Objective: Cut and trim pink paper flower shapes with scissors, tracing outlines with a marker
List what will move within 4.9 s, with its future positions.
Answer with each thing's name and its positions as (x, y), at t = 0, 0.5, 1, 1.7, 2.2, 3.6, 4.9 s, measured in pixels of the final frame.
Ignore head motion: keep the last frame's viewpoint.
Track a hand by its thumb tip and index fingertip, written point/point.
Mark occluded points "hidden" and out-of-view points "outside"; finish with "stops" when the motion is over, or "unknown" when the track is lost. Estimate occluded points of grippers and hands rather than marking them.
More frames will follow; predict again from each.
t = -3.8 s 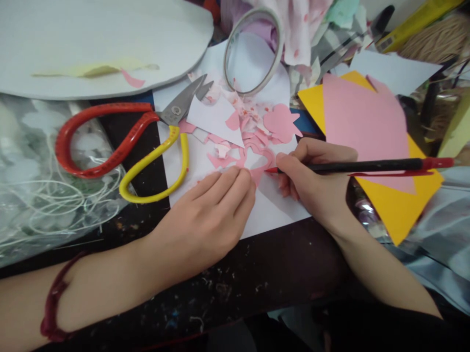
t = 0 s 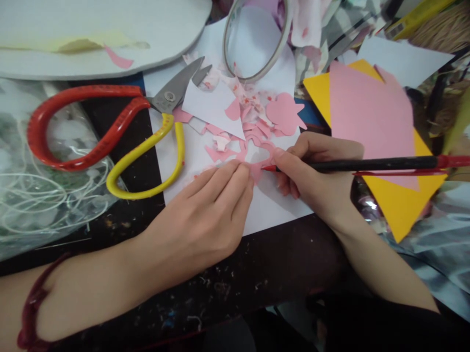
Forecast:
black and red marker pen: (367, 165) (365, 166) (363, 167) (366, 165) (365, 170) (362, 174) (360, 171)
right hand: (271, 147)/(287, 176) (272, 149)/(289, 178) (264, 156)/(287, 181) (272, 149)/(289, 175) (265, 156)/(287, 181) (263, 166)/(286, 187) (260, 168)/(286, 187)

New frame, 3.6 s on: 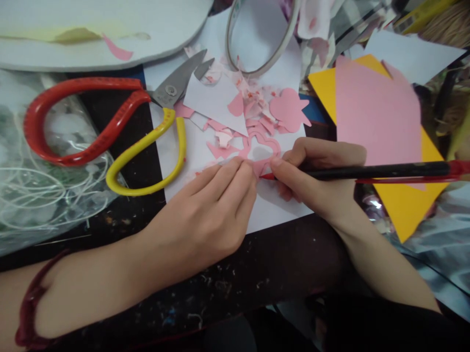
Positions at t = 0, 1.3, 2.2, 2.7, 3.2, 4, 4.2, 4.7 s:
black and red marker pen: (371, 172) (369, 169) (369, 167) (369, 163) (367, 164) stops
right hand: (266, 164)/(289, 184) (263, 165)/(290, 184) (266, 156)/(289, 180) (266, 156)/(289, 178) (265, 157)/(289, 181) (266, 156)/(290, 179) (264, 156)/(289, 179) (267, 150)/(289, 174)

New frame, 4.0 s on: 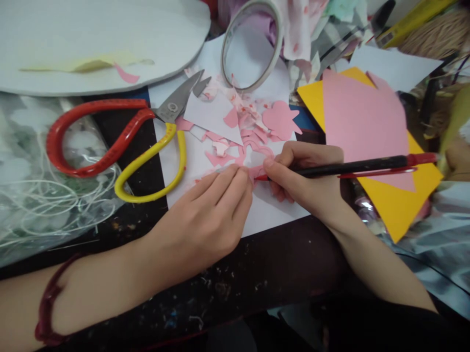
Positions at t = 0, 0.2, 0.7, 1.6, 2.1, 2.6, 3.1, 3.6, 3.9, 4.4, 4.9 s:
black and red marker pen: (346, 168) (346, 168) (345, 167) (417, 164) (429, 168) (361, 171) (356, 172) (354, 169) (353, 169) stops
small pink paper flower cutout: (255, 170) (255, 170) (254, 170) (259, 165) (259, 168) (249, 173) (252, 165) (251, 162) stops
left hand: (238, 207)/(255, 180) (237, 207)/(255, 179) (237, 208)/(254, 181) (239, 197)/(251, 172) (247, 203)/(254, 176) (245, 198)/(252, 175) (252, 206)/(254, 183) (250, 204)/(256, 173) (248, 203)/(258, 173) stops
right hand: (259, 163)/(282, 184) (258, 163)/(281, 184) (260, 158)/(281, 180) (346, 109)/(348, 149) (348, 114)/(348, 153) (287, 147)/(300, 140) (283, 149)/(294, 148) (275, 152)/(290, 178) (272, 154)/(286, 177) stops

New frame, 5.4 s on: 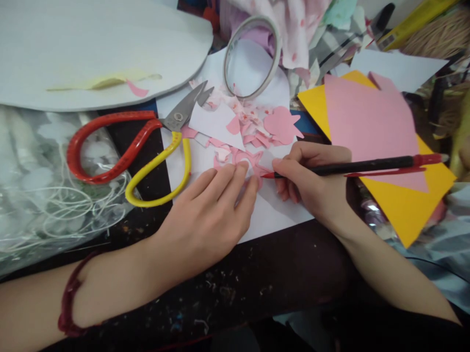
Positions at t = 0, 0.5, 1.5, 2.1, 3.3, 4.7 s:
black and red marker pen: (352, 167) (350, 169) (351, 169) (352, 169) (352, 173) (390, 182)
small pink paper flower cutout: (253, 165) (253, 165) (253, 166) (253, 166) (253, 166) (256, 176)
left hand: (245, 206)/(256, 179) (244, 206)/(256, 179) (243, 204)/(256, 179) (243, 204)/(256, 179) (241, 205)/(255, 180) (254, 209)/(256, 183)
right hand: (269, 159)/(286, 183) (269, 157)/(286, 182) (269, 161)/(286, 183) (269, 164)/(286, 187) (269, 166)/(289, 190) (296, 148)/(307, 176)

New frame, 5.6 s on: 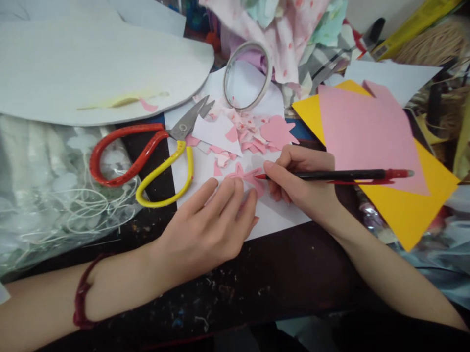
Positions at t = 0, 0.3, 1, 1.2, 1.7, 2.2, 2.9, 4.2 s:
black and red marker pen: (334, 175) (330, 175) (330, 174) (336, 171) (340, 171) stops
left hand: (254, 216)/(256, 192) (255, 217)/(257, 193) (248, 215)/(254, 194) (248, 216)/(254, 194) (248, 214)/(255, 194) stops
right hand: (263, 164)/(278, 184) (260, 164)/(277, 183) (261, 166)/(274, 185) (262, 165)/(277, 186) (265, 167)/(281, 187) (264, 168)/(280, 188) (268, 171)/(284, 191) (268, 172)/(283, 189)

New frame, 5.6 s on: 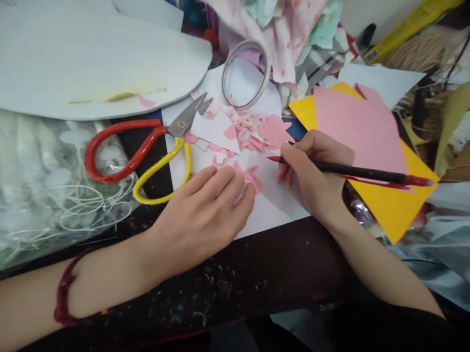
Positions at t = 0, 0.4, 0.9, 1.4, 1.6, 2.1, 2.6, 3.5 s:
black and red marker pen: (349, 171) (352, 172) (335, 165) (333, 166) (336, 166) stops
left hand: (243, 205)/(249, 189) (251, 217)/(255, 189) (253, 218)/(261, 189) (247, 214)/(260, 187) stops
right hand: (281, 144)/(296, 168) (284, 145)/(295, 168) (269, 163)/(282, 179) stops

